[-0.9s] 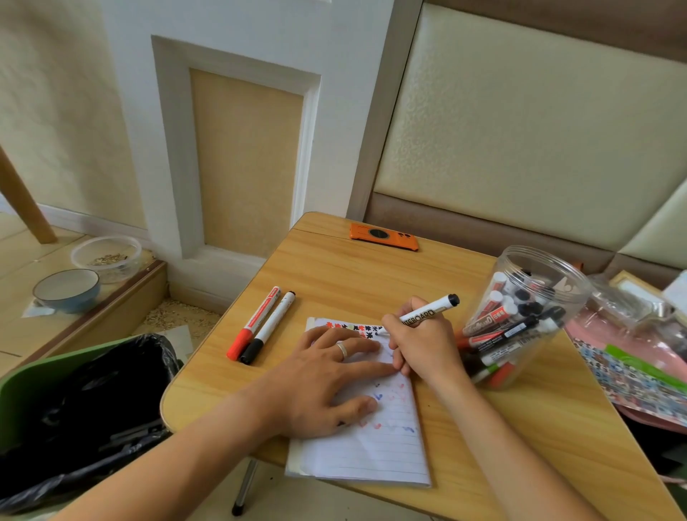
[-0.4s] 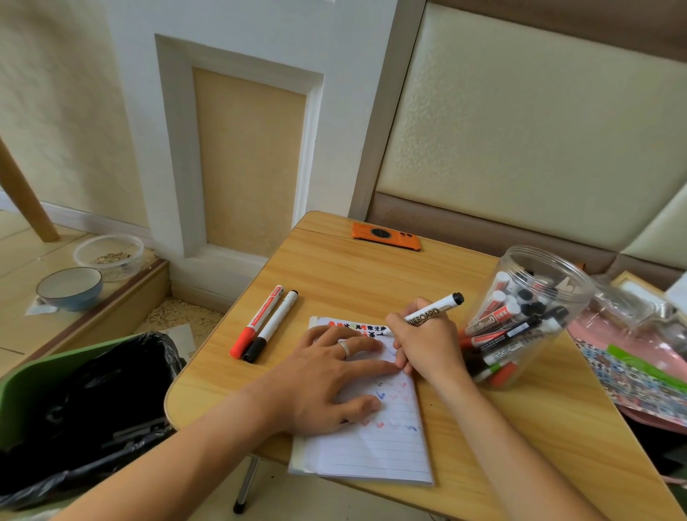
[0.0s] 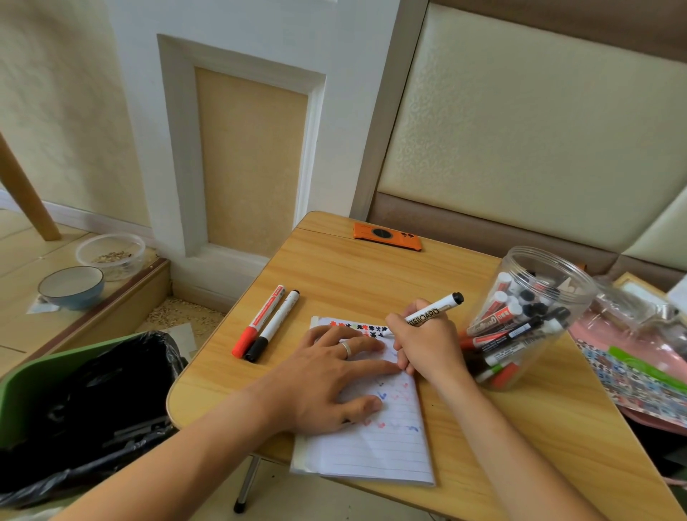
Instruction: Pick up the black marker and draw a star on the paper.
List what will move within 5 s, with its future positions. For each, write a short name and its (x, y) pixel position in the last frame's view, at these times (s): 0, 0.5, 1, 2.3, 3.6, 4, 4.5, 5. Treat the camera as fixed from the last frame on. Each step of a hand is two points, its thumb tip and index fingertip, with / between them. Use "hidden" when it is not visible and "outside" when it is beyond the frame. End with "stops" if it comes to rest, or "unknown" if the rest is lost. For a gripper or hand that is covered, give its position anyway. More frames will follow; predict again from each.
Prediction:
white whiteboard marker with black cap: (427, 313) (426, 312) (427, 313) (405, 331) (360, 339) (358, 339) (358, 335) (362, 339)
left hand: (381, 395)/(400, 357) (381, 394)/(399, 357) (381, 394)/(400, 358) (333, 343)/(343, 331) (359, 350)/(362, 327) (355, 344)/(356, 331) (354, 338)/(354, 332) (352, 344)/(338, 305)
right hand: (392, 321)/(401, 328) (392, 320)/(401, 328) (394, 318)/(400, 327) (369, 322)/(377, 333) (371, 318)/(381, 331) (371, 318)/(380, 332) (372, 312)/(371, 331) (362, 345)/(354, 328)

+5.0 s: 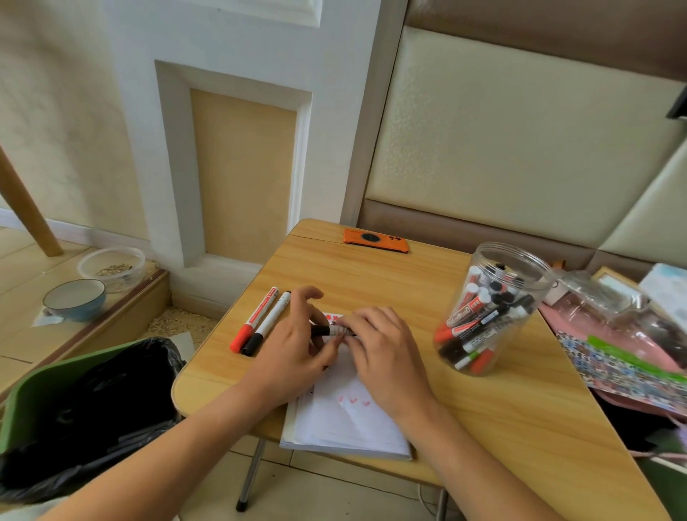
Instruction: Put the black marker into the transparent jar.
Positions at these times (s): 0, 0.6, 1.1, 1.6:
white whiteboard marker with black cap: (349, 331) (515, 231) (511, 252) (489, 281)
left hand: (340, 336)/(325, 300) (345, 351)/(351, 340) (352, 351)/(350, 340) (351, 349)/(353, 330)
right hand: (350, 336)/(341, 322) (521, 223)/(566, 182) (514, 239)/(530, 221) (495, 246)/(503, 275)

